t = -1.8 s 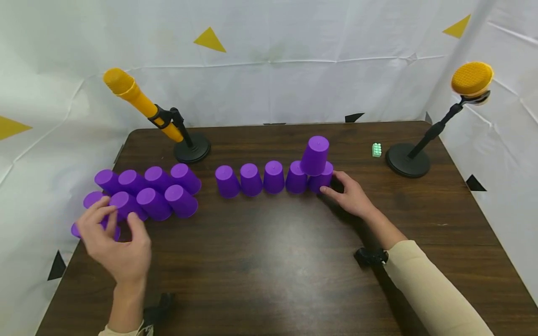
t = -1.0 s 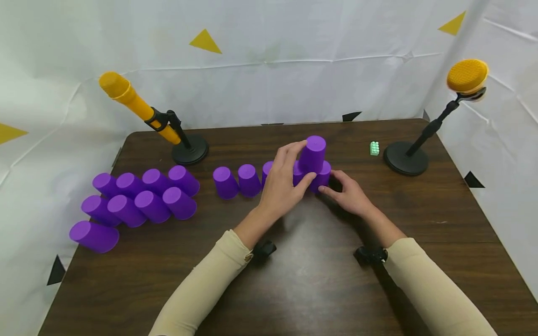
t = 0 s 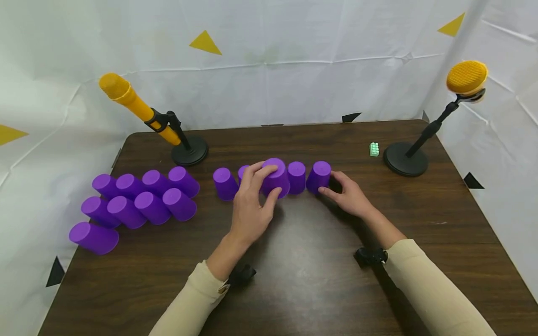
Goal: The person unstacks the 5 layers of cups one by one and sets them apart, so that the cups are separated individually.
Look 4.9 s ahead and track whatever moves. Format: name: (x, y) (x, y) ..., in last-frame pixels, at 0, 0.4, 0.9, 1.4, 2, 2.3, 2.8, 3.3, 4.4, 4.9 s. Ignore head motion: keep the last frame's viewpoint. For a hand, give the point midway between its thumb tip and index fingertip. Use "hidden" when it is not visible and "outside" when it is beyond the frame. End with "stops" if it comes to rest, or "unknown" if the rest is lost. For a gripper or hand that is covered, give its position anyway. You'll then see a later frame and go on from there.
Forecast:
purple plastic cup: (276, 177) (168, 217) (120, 239) (122, 236) (122, 234) (116, 235) stops
purple plastic cup: (225, 184) (225, 184) (225, 184) (225, 184) (225, 184) (225, 184) (225, 184) (224, 183) (170, 231) (146, 234)
left hand: (280, 177) (174, 218) (126, 234) (128, 231) (125, 231) (119, 229) (201, 204) (231, 179) (178, 228) (154, 230)

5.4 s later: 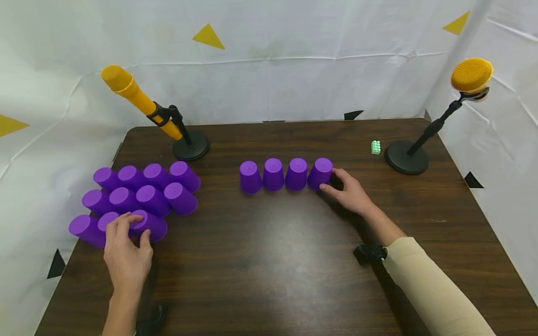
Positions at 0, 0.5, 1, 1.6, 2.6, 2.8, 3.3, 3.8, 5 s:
purple plastic cup: (250, 177) (250, 177) (250, 177) (251, 177) (188, 220) (178, 225) (176, 226) stops
left hand: (153, 224) (154, 216) (236, 192) (257, 173) (195, 216) (185, 221) (180, 224) (185, 211) (279, 173)

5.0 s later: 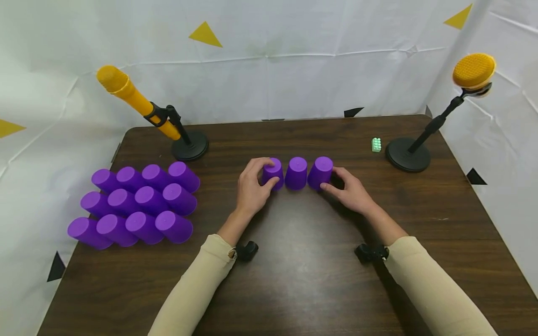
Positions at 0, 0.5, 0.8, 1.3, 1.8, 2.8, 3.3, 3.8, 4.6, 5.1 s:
purple plastic cup: (272, 174) (240, 187) (215, 194) (208, 197) stops
purple plastic cup: (296, 173) (296, 173) (296, 173) (296, 173) (296, 173) (296, 172) (295, 176) (246, 206) (205, 222) (205, 221)
left hand: (278, 172) (245, 183) (222, 190) (213, 192) (215, 183) (300, 169) (302, 173) (253, 203) (210, 219) (210, 219)

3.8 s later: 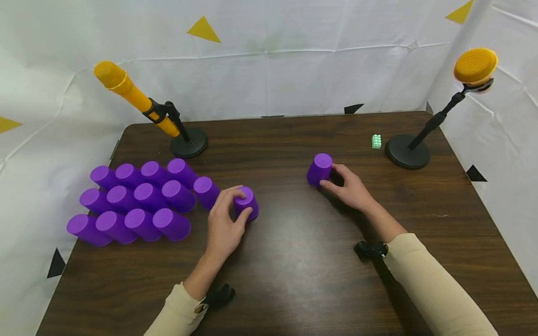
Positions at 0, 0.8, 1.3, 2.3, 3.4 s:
purple plastic cup: (245, 203) (204, 219) stops
purple plastic cup: (319, 169) (319, 169) (317, 171) (304, 170) (219, 166)
left hand: (252, 201) (209, 217) stops
right hand: (324, 174) (323, 171) (320, 165) (307, 166) (219, 162)

